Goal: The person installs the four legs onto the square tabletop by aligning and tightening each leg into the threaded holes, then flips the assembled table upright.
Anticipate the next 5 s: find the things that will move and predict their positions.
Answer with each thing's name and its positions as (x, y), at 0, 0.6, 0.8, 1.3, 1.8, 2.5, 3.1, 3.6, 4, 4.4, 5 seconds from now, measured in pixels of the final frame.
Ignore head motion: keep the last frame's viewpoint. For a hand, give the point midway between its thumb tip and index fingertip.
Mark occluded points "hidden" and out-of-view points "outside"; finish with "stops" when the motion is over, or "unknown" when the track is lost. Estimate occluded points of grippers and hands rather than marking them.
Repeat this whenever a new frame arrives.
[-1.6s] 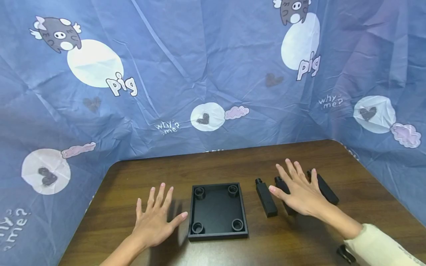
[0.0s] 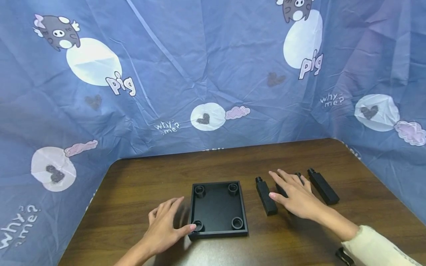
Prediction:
black square table leg: (266, 197) (266, 197) (266, 197) (266, 197) (266, 197) (266, 197) (267, 197) (267, 197) (267, 192) (266, 183) (255, 172)
left hand: (190, 206) (192, 214) (194, 215) stops
right hand: (264, 180) (265, 188) (265, 189) (265, 191) (263, 193) (265, 204) (266, 207) (265, 203) (264, 190) (261, 178) (252, 165)

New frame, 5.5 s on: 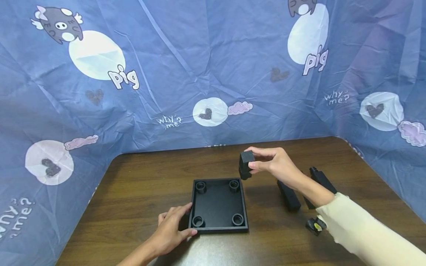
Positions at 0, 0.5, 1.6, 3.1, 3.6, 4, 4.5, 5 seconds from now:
black square table leg: (246, 165) (232, 166) (206, 168) (198, 177) stops
right hand: (243, 157) (229, 157) (204, 159) (195, 168) (193, 165) (194, 165) (190, 169) (192, 164)

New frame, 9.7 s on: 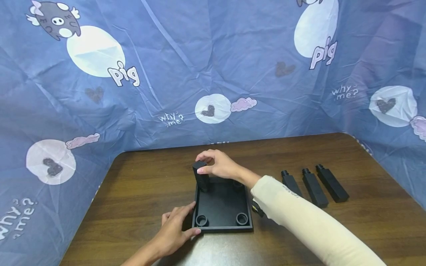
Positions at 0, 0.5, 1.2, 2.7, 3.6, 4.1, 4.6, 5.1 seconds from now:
right hand: (196, 165) (194, 165) (194, 165) (219, 169) (249, 172) (261, 176) (271, 182) (283, 184)

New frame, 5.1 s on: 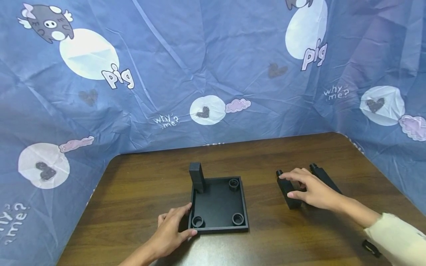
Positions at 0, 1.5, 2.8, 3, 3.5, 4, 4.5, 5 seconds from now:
black square table leg: (288, 189) (288, 189) (287, 189) (284, 184) (276, 173) (269, 168) (259, 166) (249, 166)
right hand: (277, 183) (288, 194) (282, 189) (279, 181) (273, 166) (266, 159) (256, 157) (246, 157)

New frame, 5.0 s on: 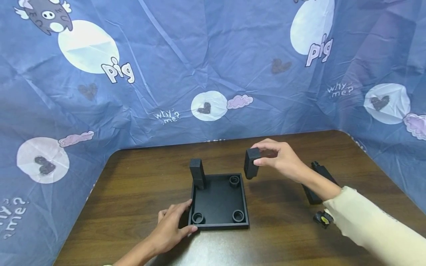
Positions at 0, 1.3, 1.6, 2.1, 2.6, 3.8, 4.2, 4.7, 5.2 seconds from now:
black square table leg: (252, 163) (236, 169) stops
right hand: (248, 154) (232, 158) (231, 160) (228, 161) (229, 160) (228, 161) (228, 159) (229, 161) (230, 157)

